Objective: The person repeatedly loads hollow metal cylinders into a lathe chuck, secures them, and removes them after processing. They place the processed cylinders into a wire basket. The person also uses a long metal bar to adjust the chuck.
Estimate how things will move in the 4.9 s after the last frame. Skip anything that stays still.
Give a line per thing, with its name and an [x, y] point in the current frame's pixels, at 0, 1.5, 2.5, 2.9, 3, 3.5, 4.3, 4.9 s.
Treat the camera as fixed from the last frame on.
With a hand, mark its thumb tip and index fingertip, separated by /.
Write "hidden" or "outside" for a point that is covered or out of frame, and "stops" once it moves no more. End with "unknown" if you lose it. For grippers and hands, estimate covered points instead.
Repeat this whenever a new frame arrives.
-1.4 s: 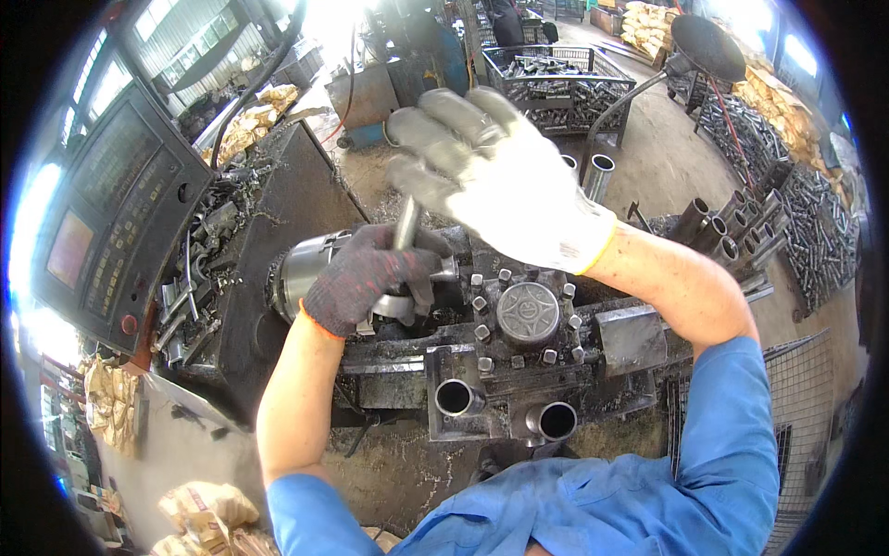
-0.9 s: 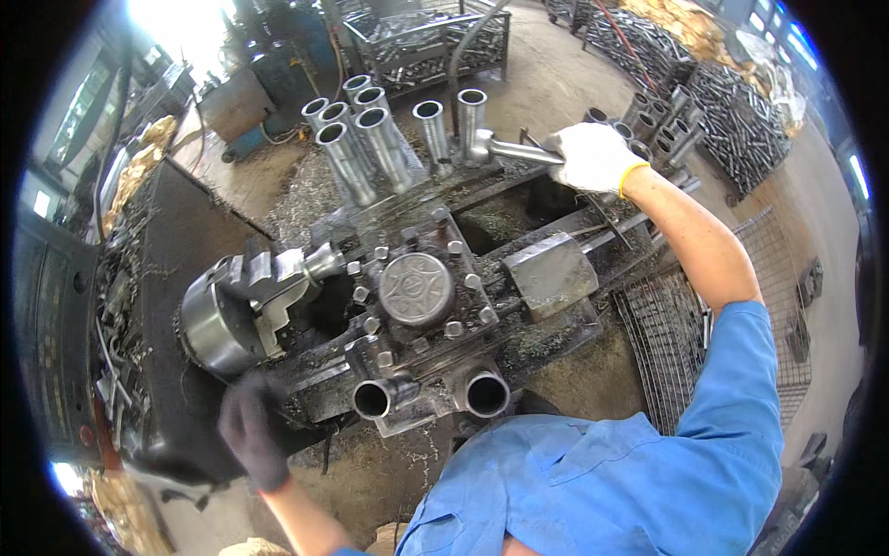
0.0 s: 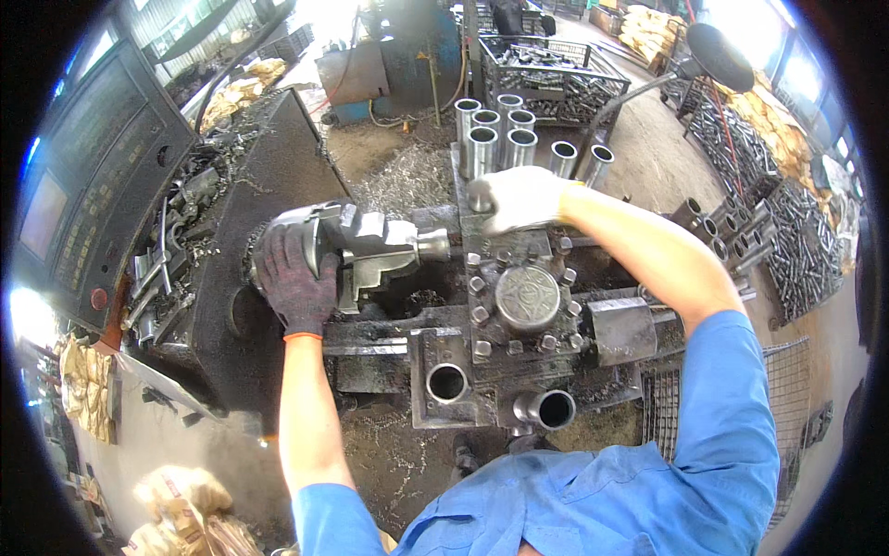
hollow steel cylinder: [431, 245] [420, 241] [450, 419] [559, 456] [573, 441] [541, 400] stops
hollow steel cylinder: [545, 410] [545, 410] [545, 410] [545, 410] [542, 406] [419, 452] [384, 388] [434, 247]
split steel sleeve half: hidden [406, 237] [446, 407] [444, 415] [444, 415] [444, 415] [403, 393] [435, 240]
split steel sleeve half: hidden hidden [436, 432] [428, 446] [463, 447] [402, 467] [391, 411] [438, 258]
left hand: [328, 259]/[292, 226] [334, 261]/[295, 228] [415, 410]/[423, 400] [445, 450]/[432, 413] [498, 439]/[468, 397] [372, 430]/[391, 413] [345, 364]/[382, 342] [348, 431]/[352, 429]
right hand: [490, 230]/[490, 209] [443, 270]/[455, 255] [472, 459]/[491, 442] [543, 472]/[534, 426] [557, 462]/[553, 414] [533, 434]/[540, 416] [397, 457]/[409, 389] [468, 264]/[468, 241]

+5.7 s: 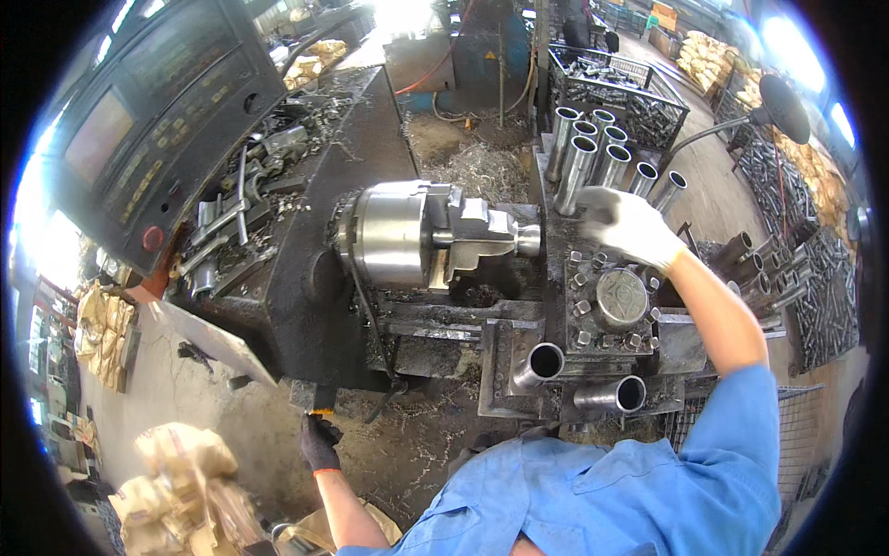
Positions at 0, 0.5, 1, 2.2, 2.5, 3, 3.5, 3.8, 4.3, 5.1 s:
hollow steel cylinder: [611, 396] [611, 396] [611, 396] outside hidden hidden hidden hidden hidden hidden
left hand: [301, 413]/[316, 415] [204, 206]/[169, 182] [429, 455]/[426, 446] outside outside outside unknown
right hand: [587, 230]/[582, 196] [685, 386]/[687, 370] [634, 406]/[639, 372] outside outside unknown

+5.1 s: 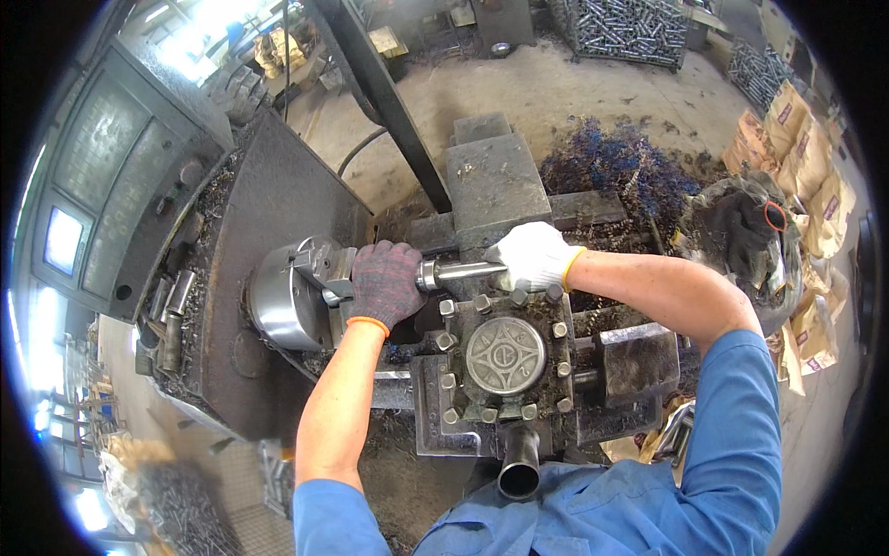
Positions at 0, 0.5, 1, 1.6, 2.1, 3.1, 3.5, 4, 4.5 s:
hollow steel cylinder: [424, 275] [425, 274] [423, 273] [430, 273] [414, 272] [430, 273] [516, 175] [360, 447] [555, 489]
steel plug gauge bar: [469, 272] [469, 269] [469, 273] [500, 269] [664, 295] hidden hidden [697, 290] [697, 290]
split steel sleeve half: hidden hidden hidden hidden hidden [440, 256] [537, 164] [413, 434] [453, 402]
split steel sleeve half: hidden hidden hidden hidden hidden [434, 281] [520, 192] [395, 463] [394, 440]
left hand: [419, 292]/[413, 266] [419, 284]/[413, 265] [420, 282]/[413, 264] [421, 283]/[416, 263] [393, 279]/[385, 240] [320, 286]/[292, 252] [314, 286]/[289, 252] [388, 442]/[389, 404] [374, 417]/[407, 411]
right hand: [505, 282]/[505, 270] [503, 277]/[502, 264] [503, 280]/[504, 268] [551, 273]/[561, 260] [680, 279]/[679, 275] [451, 295]/[461, 280] [508, 240]/[524, 178] [405, 485]/[414, 420] [564, 518]/[575, 504]

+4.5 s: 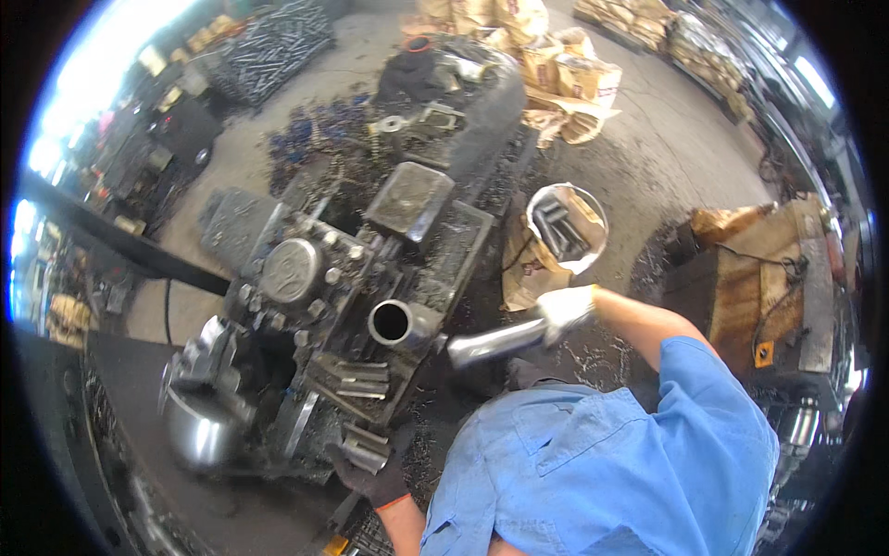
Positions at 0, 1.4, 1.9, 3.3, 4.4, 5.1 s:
hollow steel cylinder: [403, 325] [298, 446] [209, 290] [235, 319] [235, 319] hidden
split steel sleeve half: [360, 378] [319, 395] [222, 267] [245, 309] hidden hidden
split steel sleeve half: [364, 449] [314, 443] [227, 283] hidden hidden hidden
left hand: [330, 447]/[346, 421] [264, 442]/[275, 414] [323, 374]/[314, 366] outside/[356, 548] [103, 432]/[72, 421] [532, 294]/[526, 302]
right hand: [542, 349]/[537, 334] [327, 411]/[322, 385] [242, 258]/[207, 256] [302, 252]/[295, 255] [543, 224]/[534, 212] [597, 269]/[596, 270]

